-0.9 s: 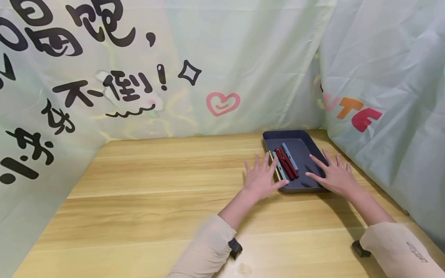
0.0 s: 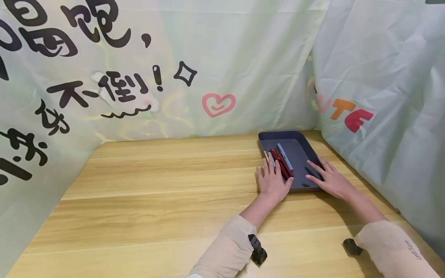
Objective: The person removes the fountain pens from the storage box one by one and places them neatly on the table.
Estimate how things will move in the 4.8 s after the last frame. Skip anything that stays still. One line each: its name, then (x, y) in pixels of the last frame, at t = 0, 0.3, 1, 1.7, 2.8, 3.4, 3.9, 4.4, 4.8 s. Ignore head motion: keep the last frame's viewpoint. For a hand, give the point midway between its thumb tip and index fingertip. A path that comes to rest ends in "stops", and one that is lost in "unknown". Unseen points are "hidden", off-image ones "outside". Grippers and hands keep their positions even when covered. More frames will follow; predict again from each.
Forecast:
dark gray storage tray: (291, 161) (291, 161) (287, 161) (278, 162) hidden (254, 165) (248, 166) (242, 167) (238, 167)
blue fountain pen: (285, 157) (285, 157) (283, 157) (275, 159) hidden (252, 161) (247, 163) (242, 163) (238, 163)
dark red fountain pen: (284, 163) (284, 163) (281, 164) (273, 164) hidden (251, 167) (245, 167) (240, 168) (236, 169)

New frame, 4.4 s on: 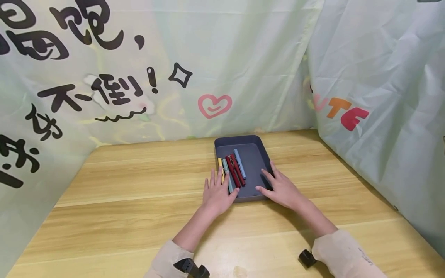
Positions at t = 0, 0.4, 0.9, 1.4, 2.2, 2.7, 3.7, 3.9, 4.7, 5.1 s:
dark gray storage tray: (240, 168) (236, 169) (230, 170) (224, 171) (216, 172) (208, 174) (200, 177) stops
blue fountain pen: (240, 164) (235, 164) (230, 165) (224, 166) (214, 168) (208, 169) (199, 172) stops
dark red fountain pen: (238, 170) (234, 170) (228, 171) (222, 172) (211, 174) (205, 176) (195, 178) stops

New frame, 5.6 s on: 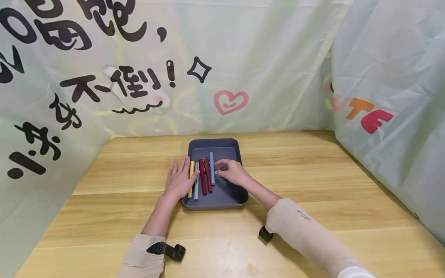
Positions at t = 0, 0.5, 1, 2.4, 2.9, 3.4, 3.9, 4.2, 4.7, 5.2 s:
blue fountain pen: (212, 168) (213, 168) (215, 168) (217, 169) (219, 168) (231, 164) (247, 165) (252, 166) (256, 170) (257, 172)
right hand: (218, 169) (214, 170) (216, 172) (219, 173) (221, 172) (236, 169) (251, 170) (256, 171) (261, 174) (261, 175)

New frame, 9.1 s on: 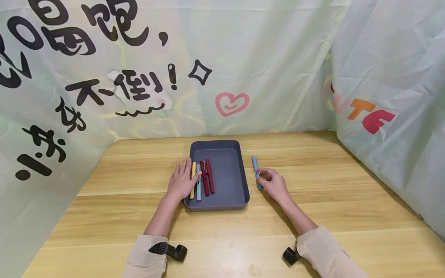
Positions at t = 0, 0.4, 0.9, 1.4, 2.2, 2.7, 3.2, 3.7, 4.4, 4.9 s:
right hand: (262, 175) (262, 174) (258, 170) (234, 170) (210, 178) (211, 179) (213, 181) (215, 180) (217, 177) (216, 176)

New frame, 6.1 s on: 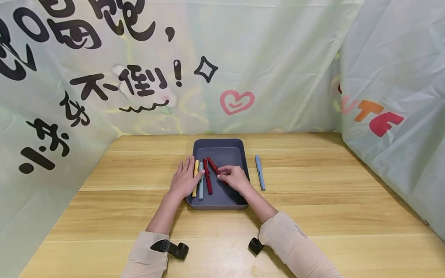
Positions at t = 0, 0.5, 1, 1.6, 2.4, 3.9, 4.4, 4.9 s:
dark red fountain pen: (218, 172) (219, 170) (220, 166) (230, 163) (251, 164) (270, 170) stops
right hand: (221, 174) (222, 172) (223, 169) (234, 167) (256, 167) (275, 173) (275, 174) (277, 176)

